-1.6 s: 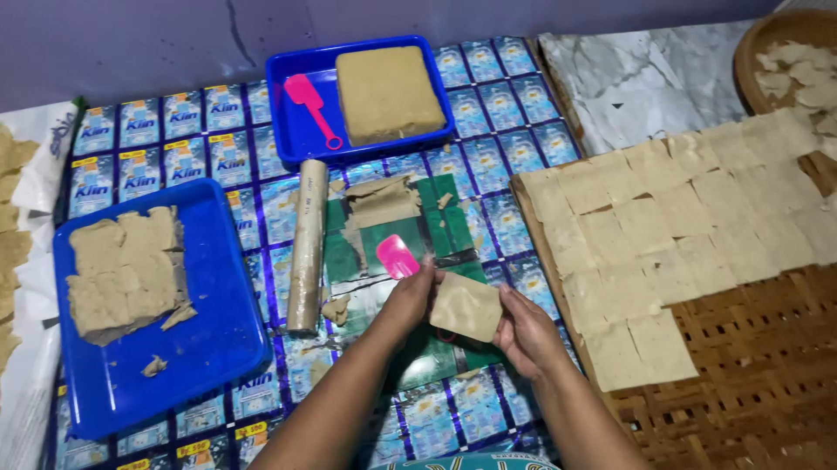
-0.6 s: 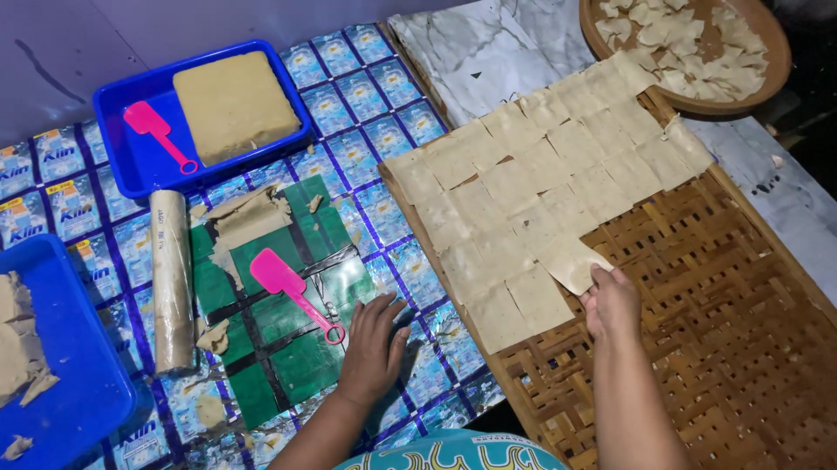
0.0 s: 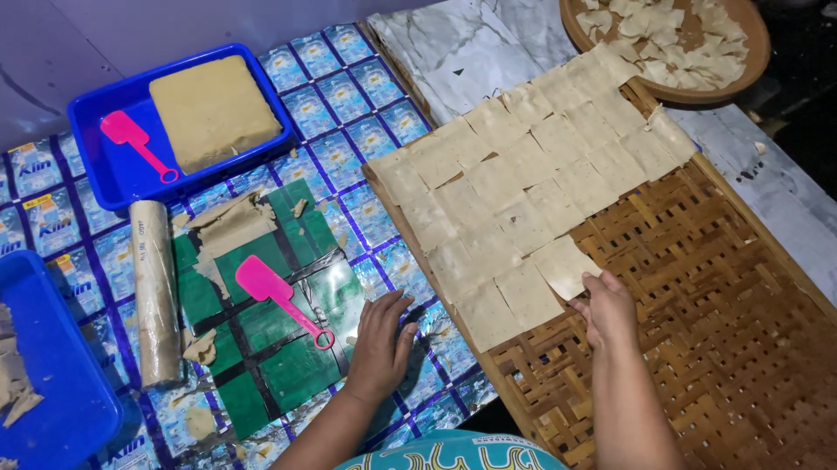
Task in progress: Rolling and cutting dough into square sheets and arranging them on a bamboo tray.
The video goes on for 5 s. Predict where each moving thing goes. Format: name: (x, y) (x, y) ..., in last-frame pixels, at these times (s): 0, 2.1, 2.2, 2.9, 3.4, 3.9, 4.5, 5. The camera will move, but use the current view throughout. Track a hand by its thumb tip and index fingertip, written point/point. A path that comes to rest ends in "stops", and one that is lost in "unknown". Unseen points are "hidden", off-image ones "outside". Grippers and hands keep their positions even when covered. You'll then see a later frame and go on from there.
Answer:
square dough sheet: (566, 266) (513, 234) stops
woven bamboo tray: (615, 261) (570, 312) (563, 314) (545, 283) (550, 278) (562, 267) (560, 260) (565, 228)
right hand: (589, 280)/(599, 273) (682, 175)/(688, 168) (674, 172)/(681, 165) (660, 165)/(662, 158) (664, 161)/(663, 157) (658, 188)/(687, 169) (660, 193)/(687, 177) (433, 362)/(430, 323)

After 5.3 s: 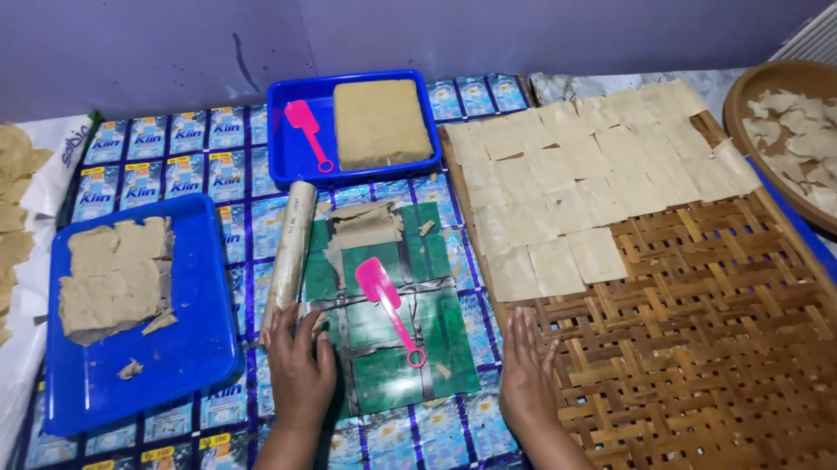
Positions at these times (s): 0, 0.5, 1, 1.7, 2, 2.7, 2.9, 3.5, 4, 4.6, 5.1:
pink plastic spatula: (388, 305) (388, 305) (420, 290) (413, 369) (376, 392) (369, 395) stops
pipe rolling pin: (289, 264) (292, 266) (286, 268) (284, 266) (285, 250) (358, 244) (351, 207) (360, 218) (360, 223) (350, 228) (356, 248)
left hand: (324, 341)/(318, 312) (297, 310)/(257, 282) (323, 355)/(306, 319) (375, 240)/(373, 234) (322, 258)/(289, 221) (348, 261)/(326, 240) (345, 215)/(317, 206) (323, 199)/(318, 213) (323, 203)/(318, 215) (301, 190)/(293, 171) (308, 228)/(299, 196)
right hand: (526, 375)/(512, 319) (438, 346)/(441, 327) (435, 316)/(435, 301) (426, 371)/(404, 357) (397, 368)/(396, 348) (381, 220)/(406, 223) (373, 175)/(396, 184) (384, 190)/(400, 205) (388, 198)/(403, 212) (374, 168)/(389, 144) (380, 209)/(384, 179)

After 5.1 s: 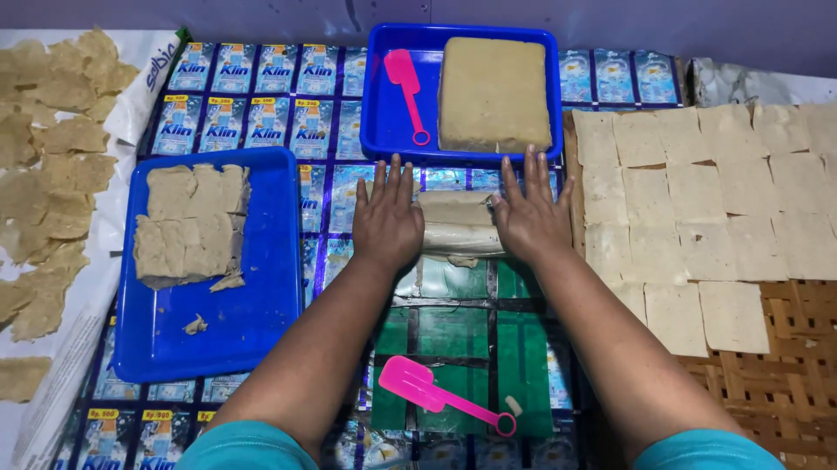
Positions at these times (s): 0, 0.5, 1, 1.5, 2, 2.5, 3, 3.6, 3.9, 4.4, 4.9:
pipe rolling pin: (460, 236) (451, 272) (454, 251) (453, 243) (448, 267) (448, 271) (463, 241) (454, 243) (453, 240) (461, 274) (459, 239)
ragged piece of dough: (458, 222) (453, 238) (454, 233) (455, 238) (453, 240) (454, 239) (455, 245) (455, 245) (453, 243) (460, 234) (456, 233)
left hand: (413, 205)/(409, 167) (412, 274)/(401, 243) (412, 218)/(404, 194) (404, 216)/(401, 187) (406, 258)/(399, 231) (410, 261)/(403, 227) (402, 200)/(387, 171) (402, 199)/(390, 171) (406, 198)/(391, 174) (420, 251)/(414, 215) (417, 187)/(401, 152)
right hand: (495, 197)/(505, 162) (483, 269)/(502, 231) (486, 211)/(500, 180) (481, 203)/(493, 166) (483, 242)/(494, 207) (485, 246)/(500, 212) (460, 317)/(468, 301) (498, 219)/(506, 210) (493, 260)/(480, 224) (480, 294)/(496, 244) (486, 206)/(503, 170)

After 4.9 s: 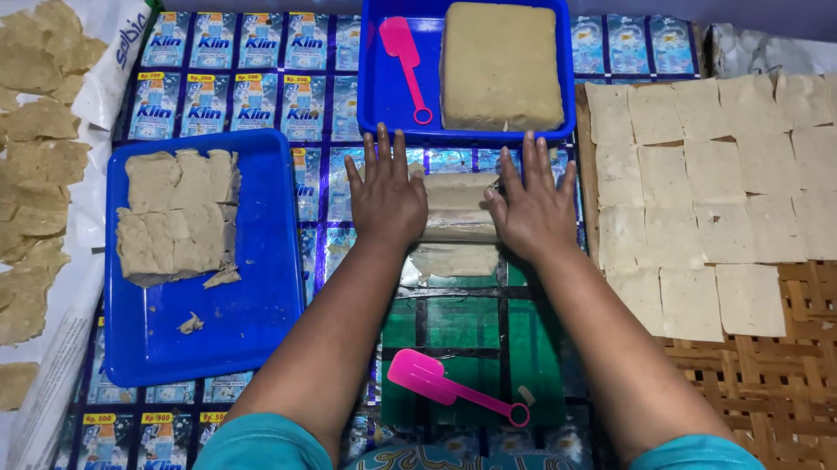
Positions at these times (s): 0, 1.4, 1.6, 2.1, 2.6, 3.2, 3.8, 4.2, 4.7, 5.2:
pink plastic spatula: (451, 386) (451, 386) (451, 386) (451, 386) (451, 386) (451, 386) (451, 386) (428, 377) (550, 324) (570, 233)
pipe rolling pin: (460, 226) (464, 289) (459, 270) (454, 210) (454, 246) (459, 276) (456, 207) (466, 229) (402, 233) (334, 245)
ragged piece of dough: (458, 219) (457, 235) (458, 232) (454, 242) (457, 223) (459, 233) stops
left hand: (416, 173)/(399, 135) (413, 302)/(401, 263) (421, 264)/(400, 227) (415, 145)/(394, 111) (414, 226)/(402, 194) (419, 287)/(401, 248) (412, 148)/(392, 113) (432, 207)/(416, 174) (390, 284)/(361, 253) (352, 309)/(354, 281)
right hand: (488, 191)/(505, 153) (478, 319)/(502, 269) (478, 283)/(502, 234) (480, 154)/(500, 111) (478, 238)/(510, 195) (485, 294)/(513, 247) (483, 153)/(503, 115) (428, 403)/(426, 365) (515, 329)/(495, 325) (547, 237)/(544, 237)

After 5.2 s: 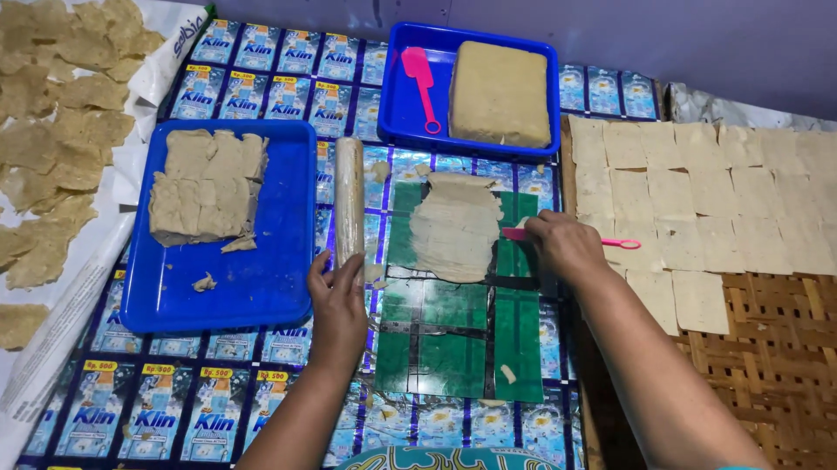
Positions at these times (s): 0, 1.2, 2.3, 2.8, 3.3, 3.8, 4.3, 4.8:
pink plastic spatula: (556, 239) (479, 218) (513, 263) (482, 263) (506, 323) (496, 309) (496, 271) (435, 311)
left hand: (359, 283)/(364, 258) (366, 299)/(365, 264) stops
right hand: (536, 239)/(534, 239) (450, 229)/(451, 222) (480, 267)/(484, 272) (449, 261)/(445, 255) (496, 297)/(509, 301) (491, 276)/(502, 281) (492, 243)/(501, 249) (431, 284)/(441, 288)

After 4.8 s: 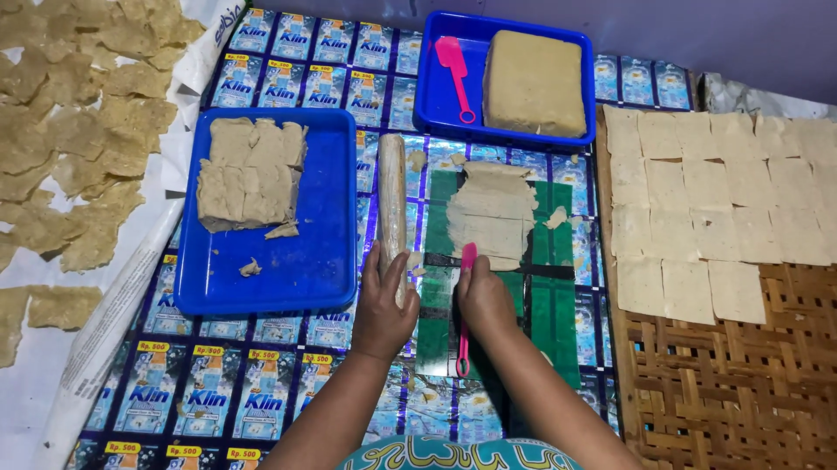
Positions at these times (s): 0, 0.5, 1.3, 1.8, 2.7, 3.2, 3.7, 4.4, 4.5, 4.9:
pink plastic spatula: (466, 300) (465, 283) (528, 316) (512, 311) (496, 294) (562, 269) (559, 245) (537, 263) (539, 266) (511, 258)
left hand: (409, 287)/(408, 254) (409, 286)/(408, 253) (411, 289)/(411, 254) (412, 291)/(411, 257) (413, 291)/(410, 258) (413, 291)/(412, 257) (417, 291)/(415, 257) (455, 264)/(455, 236) (459, 256)/(461, 238) (461, 209)/(478, 223)
right hand: (465, 273)/(474, 277) (467, 252)/(476, 255) (533, 306)/(529, 309) (506, 309)/(510, 312) (504, 310)/(497, 279) (561, 275)/(548, 257) (555, 247)/(558, 254) (523, 265)/(523, 273) (536, 266)/(529, 278) (513, 267)/(514, 269)

